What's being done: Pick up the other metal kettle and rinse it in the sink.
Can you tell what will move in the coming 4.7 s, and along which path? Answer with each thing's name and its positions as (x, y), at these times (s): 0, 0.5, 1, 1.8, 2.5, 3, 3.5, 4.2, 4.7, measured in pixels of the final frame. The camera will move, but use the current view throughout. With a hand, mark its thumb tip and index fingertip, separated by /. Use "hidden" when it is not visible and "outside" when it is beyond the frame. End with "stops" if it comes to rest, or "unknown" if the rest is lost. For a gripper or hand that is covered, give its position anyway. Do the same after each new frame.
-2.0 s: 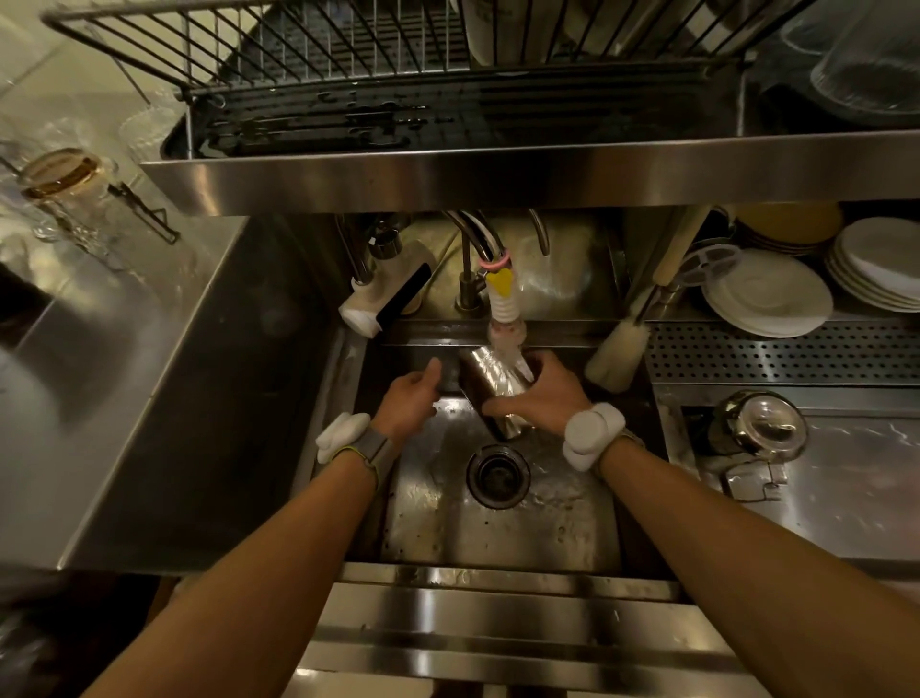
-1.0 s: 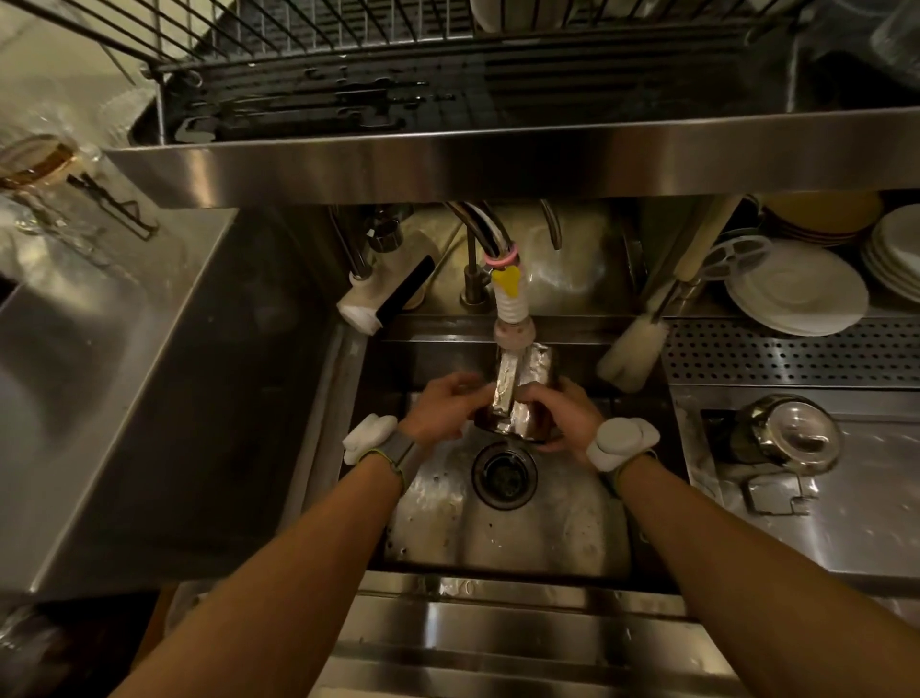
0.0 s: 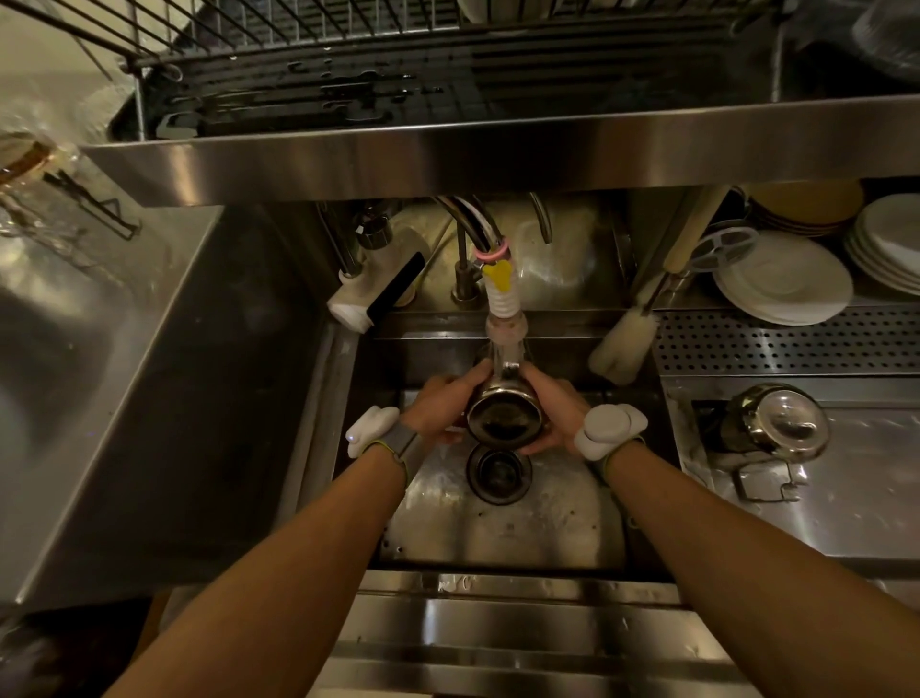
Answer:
stainless steel kettle: (505, 404) (490, 384) (516, 385) (506, 380) (501, 384) (505, 378) (502, 381) (499, 379) (507, 382)
left hand: (493, 354)/(489, 387) (513, 388)/(491, 384) (428, 346)/(445, 377) (443, 343)/(463, 376) (465, 349)/(473, 366) (522, 356)/(511, 363) (453, 333)/(473, 363) (471, 345)/(502, 370) (427, 351)/(443, 397)
right hand: (507, 361)/(503, 394) (538, 345)/(523, 364) (570, 341)/(565, 362) (564, 338)/(558, 360) (550, 346)/(545, 362) (539, 354)/(542, 350) (491, 370)/(506, 362) (472, 423)/(521, 344) (483, 416)/(519, 338)

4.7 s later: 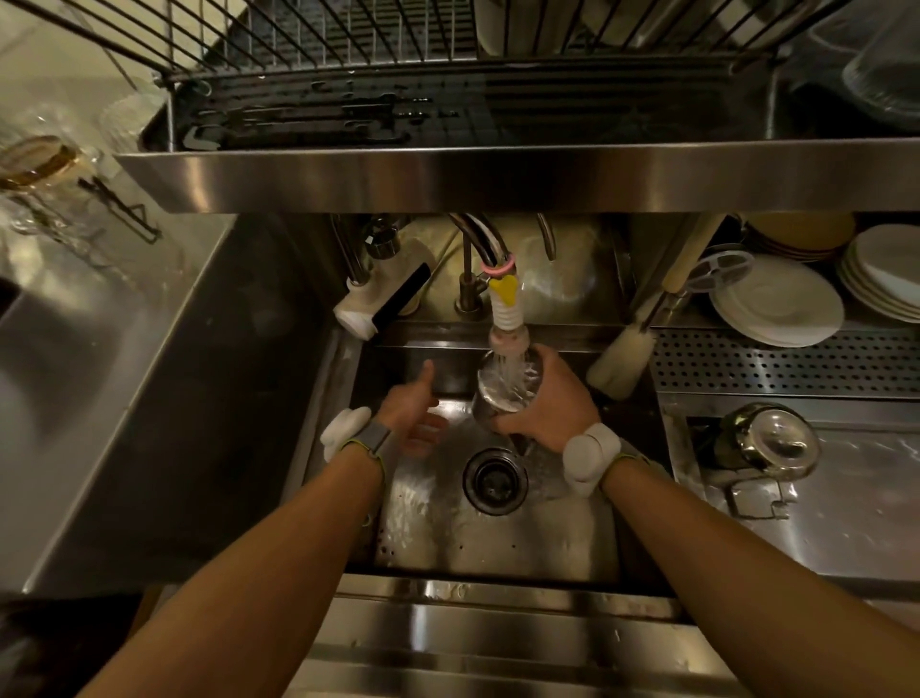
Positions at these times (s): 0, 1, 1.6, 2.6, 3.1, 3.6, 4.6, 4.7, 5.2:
left hand: (430, 359)/(443, 405) (435, 359)/(443, 395) (448, 323)/(425, 306) unknown
right hand: (483, 425)/(520, 349) (470, 419)/(509, 349) (479, 421)/(516, 354) (484, 414)/(511, 344) (484, 414)/(511, 344) (493, 420)/(522, 355) (499, 392)/(516, 361) (504, 375)/(509, 344) (501, 397)/(506, 374)

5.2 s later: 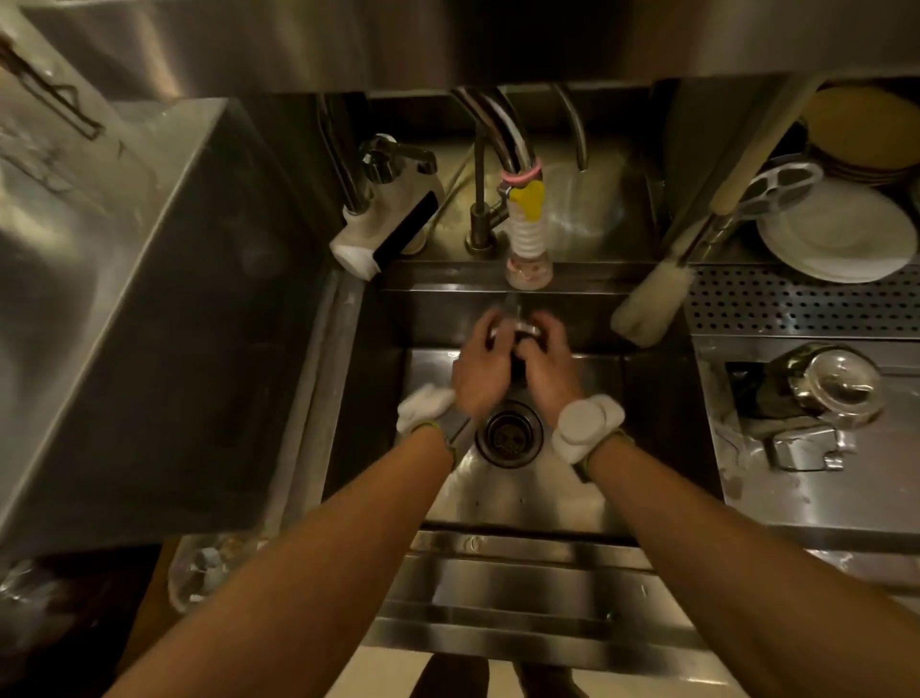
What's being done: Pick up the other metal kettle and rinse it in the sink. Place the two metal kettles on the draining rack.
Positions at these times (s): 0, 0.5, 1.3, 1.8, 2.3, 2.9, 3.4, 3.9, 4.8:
stainless steel kettle: (515, 353) (509, 394) (709, 356) outside outside (774, 369) (594, 354) (587, 402) (559, 419)
stainless steel kettle: (825, 386) (825, 386) (825, 386) (825, 386) (843, 409) (596, 396) (430, 361) (458, 401) (435, 386)
left hand: (506, 321)/(501, 314) (491, 338)/(508, 371) (642, 324)/(609, 340) outside/(864, 358) (919, 427)/(847, 339) (656, 422)/(589, 327) (478, 376)/(427, 314) (489, 418)/(460, 354) (472, 445)/(439, 335)
right hand: (517, 342)/(523, 318) (504, 398)/(526, 348) (687, 397)/(706, 268) outside outside (756, 410)/(748, 285) (553, 382)/(601, 306) (552, 427)/(588, 355) (525, 460)/(549, 332)

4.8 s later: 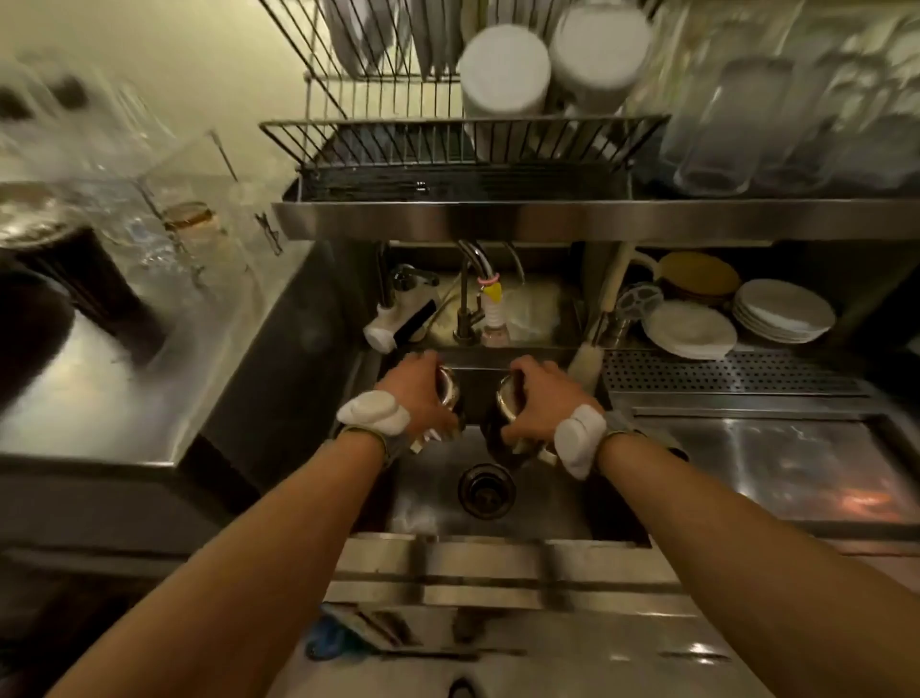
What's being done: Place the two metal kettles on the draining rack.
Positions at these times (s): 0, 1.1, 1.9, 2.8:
stainless steel kettle: (516, 417) outside (369, 53) (394, 80)
stainless steel kettle: (438, 400) outside (285, 51) (316, 81)
left hand: (462, 432)/(441, 370) outside (300, 107)/(303, 13) (344, 95)/(333, 32)
right hand: (496, 440)/(508, 368) outside (334, 109)/outside (363, 105)/(390, 21)

